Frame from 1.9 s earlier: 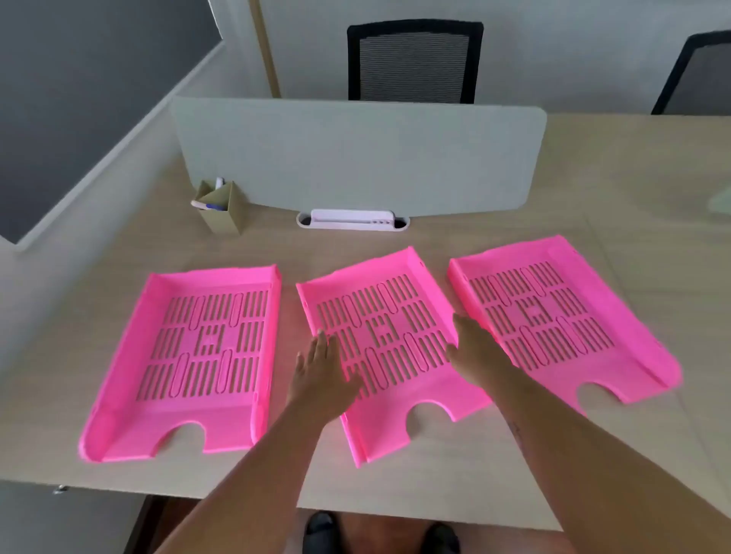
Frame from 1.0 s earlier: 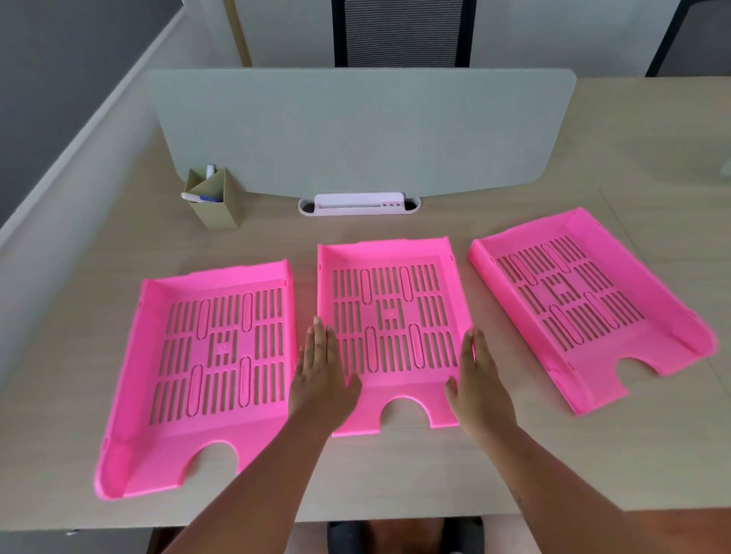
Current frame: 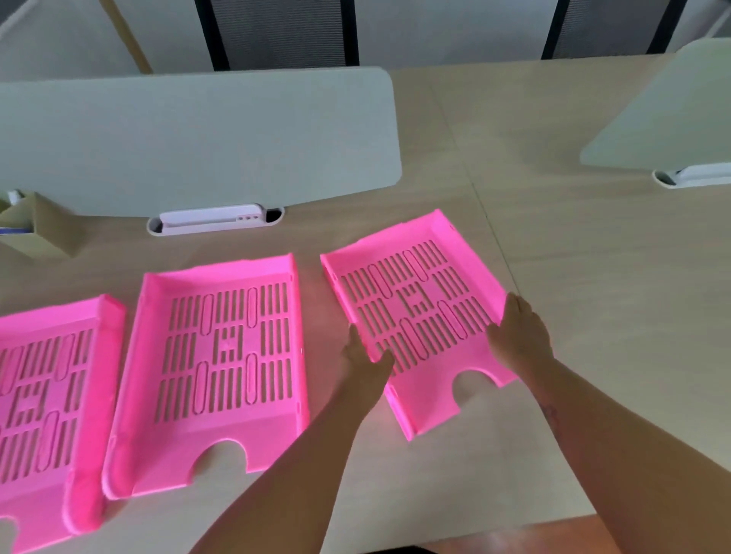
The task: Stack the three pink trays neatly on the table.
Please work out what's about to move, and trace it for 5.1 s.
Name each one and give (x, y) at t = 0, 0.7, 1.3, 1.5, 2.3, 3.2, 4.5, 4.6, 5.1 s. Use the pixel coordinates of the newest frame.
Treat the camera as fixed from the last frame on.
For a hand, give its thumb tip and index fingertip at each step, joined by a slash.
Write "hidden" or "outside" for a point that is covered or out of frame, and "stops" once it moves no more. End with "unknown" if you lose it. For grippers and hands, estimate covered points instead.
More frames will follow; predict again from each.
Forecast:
pink plastic paper tray: (417, 308) (255, 310) (178, 361) (175, 362) (160, 366) outside stops
pink plastic paper tray: (29, 411) (29, 411) (29, 411) (29, 411) (29, 411) (29, 411) (206, 308) (215, 312) (204, 306)
left hand: (390, 352)/(368, 323) (157, 325)/(174, 324) (103, 374)/(121, 358) (108, 375)/(123, 354) (112, 415)/(141, 416) outside (56, 396)/(81, 394) (73, 404)/(96, 398) (39, 387)/(63, 427)
right hand: (501, 326)/(510, 300) (356, 304)/(357, 302) (288, 345)/(292, 350) (290, 340)/(297, 336) (286, 389)/(298, 372) outside/(6, 385) (275, 334)/(266, 296) (289, 344)/(287, 303) (289, 333)/(296, 291)

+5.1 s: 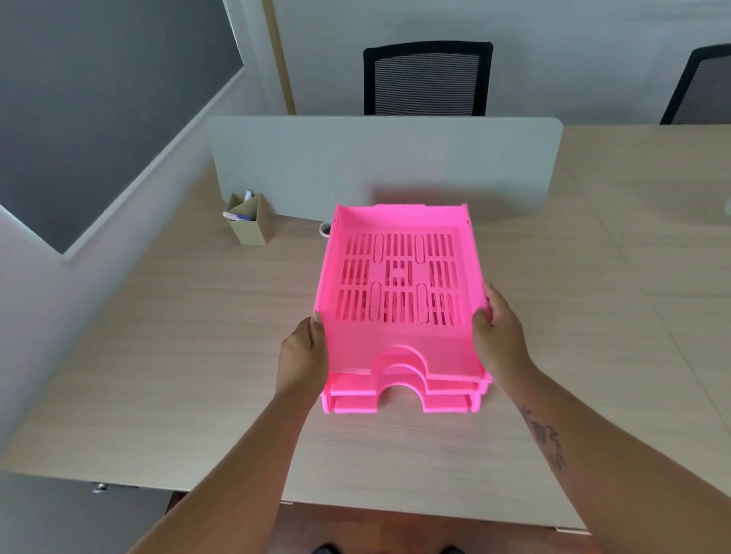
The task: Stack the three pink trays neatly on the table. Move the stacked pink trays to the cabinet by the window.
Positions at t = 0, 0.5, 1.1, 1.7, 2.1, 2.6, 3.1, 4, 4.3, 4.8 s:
pink plastic paper tray: (365, 404) (365, 404) (365, 404) (365, 404) (365, 404) (365, 404) (365, 404) (349, 307) (167, 353) hidden
pink plastic paper tray: (365, 386) (365, 386) (365, 386) (365, 386) (365, 386) (365, 386) (348, 374) (339, 276) (9, 366) hidden
pink plastic paper tray: (399, 283) (394, 281) (397, 284) (392, 279) (387, 278) (386, 275) (384, 276) (324, 161) outside hidden
left hand: (312, 313)/(322, 345) (313, 311)/(333, 333) (321, 319)/(337, 329) (320, 351)/(322, 337) (314, 350)/(318, 335) (316, 341)/(319, 334) (313, 344)/(315, 336) (206, 227)/(238, 235) outside unknown
right hand: (484, 307)/(486, 278) (470, 298)/(479, 275) (472, 300)/(464, 299) (459, 344)/(463, 331) (456, 335)/(449, 344) (453, 335)/(451, 332) (442, 343)/(448, 337) (435, 203)/(420, 201) (275, 131)/(254, 130) unknown

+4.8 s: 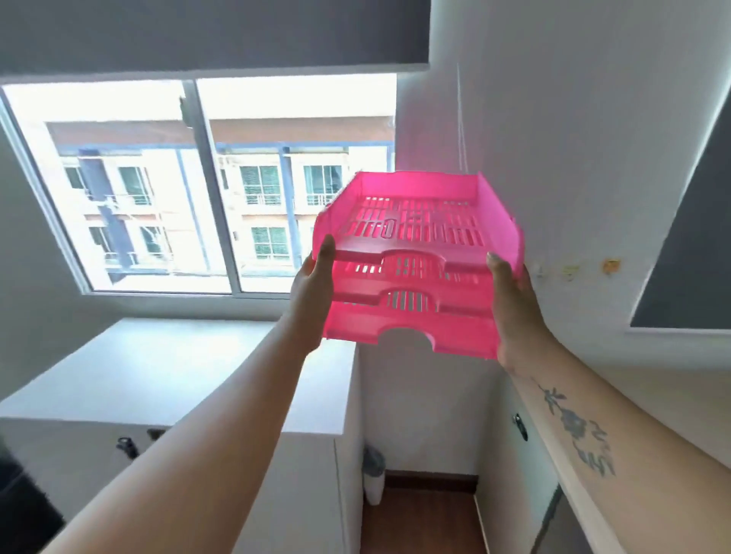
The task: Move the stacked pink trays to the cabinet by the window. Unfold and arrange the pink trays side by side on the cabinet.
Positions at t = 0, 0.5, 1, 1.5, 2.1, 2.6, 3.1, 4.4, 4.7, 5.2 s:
pink plastic paper tray: (408, 316) (234, 331) (220, 379) (231, 410) (224, 421) stops
pink plastic paper tray: (411, 276) (184, 297) (146, 326) (149, 345) (145, 331) (145, 331) (145, 331) (247, 311) (289, 327) (299, 359)
pink plastic paper tray: (413, 220) (218, 247) (196, 293) (202, 313) (183, 306) (93, 309) (108, 355) stops
left hand: (331, 235)/(344, 251) (106, 264)/(139, 273) (107, 311)/(128, 317) (122, 343)/(137, 347) (97, 311)/(114, 315) outside/(1, 312) (14, 376)/(26, 372) (210, 326)/(216, 331) (250, 349)/(251, 354) (232, 374)/(235, 375)
right hand: (493, 255)/(485, 251) (251, 274)/(264, 265) (202, 308)/(221, 306) (196, 337)/(222, 332) (206, 311)/(197, 305) (111, 319)/(107, 312) (111, 371)/(131, 359) (318, 331)/(309, 325) (359, 346)/(347, 338) (336, 379)/(350, 359)

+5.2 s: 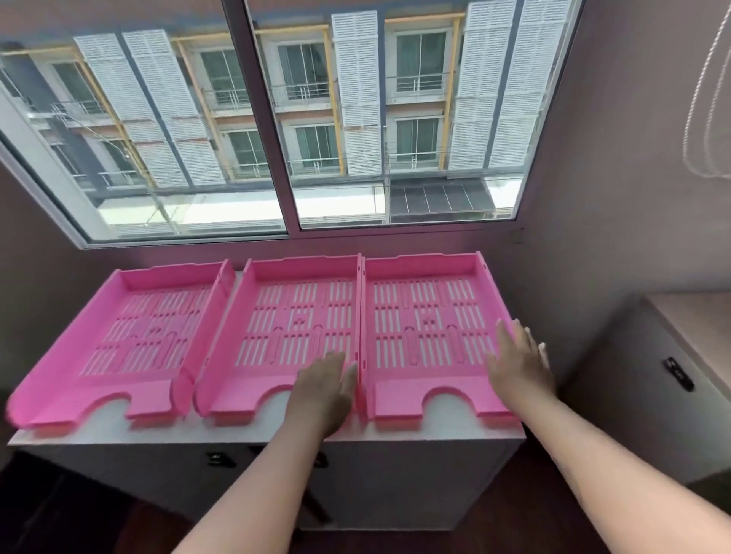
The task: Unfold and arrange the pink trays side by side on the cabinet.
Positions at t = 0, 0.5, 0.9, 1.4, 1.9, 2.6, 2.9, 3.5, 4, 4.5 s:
pink plastic paper tray: (299, 329) (299, 324) (298, 310) (300, 310) (289, 317) stops
pink plastic paper tray: (428, 328) (428, 319) (421, 304) stops
pink plastic paper tray: (146, 337) (146, 337) (146, 337) (146, 337) (146, 337) (146, 337) (147, 337) (157, 315) (145, 316) (146, 321)
left hand: (351, 363)/(346, 357) (339, 381)/(343, 358) (339, 357)/(344, 340) (343, 363)/(343, 341) (334, 367)/(333, 347) (267, 354)/(258, 332) (178, 373)/(181, 359) (192, 350)/(207, 346) (201, 367)/(197, 345) (201, 423)/(188, 400)
right hand: (492, 355)/(501, 323) (398, 395)/(405, 360) (396, 365)/(398, 336) (376, 386)/(381, 344) (373, 392)/(364, 354) (312, 374)/(337, 308) (241, 397)/(267, 350) (233, 391)/(265, 350) (239, 388)/(270, 348) (324, 422)/(343, 394)

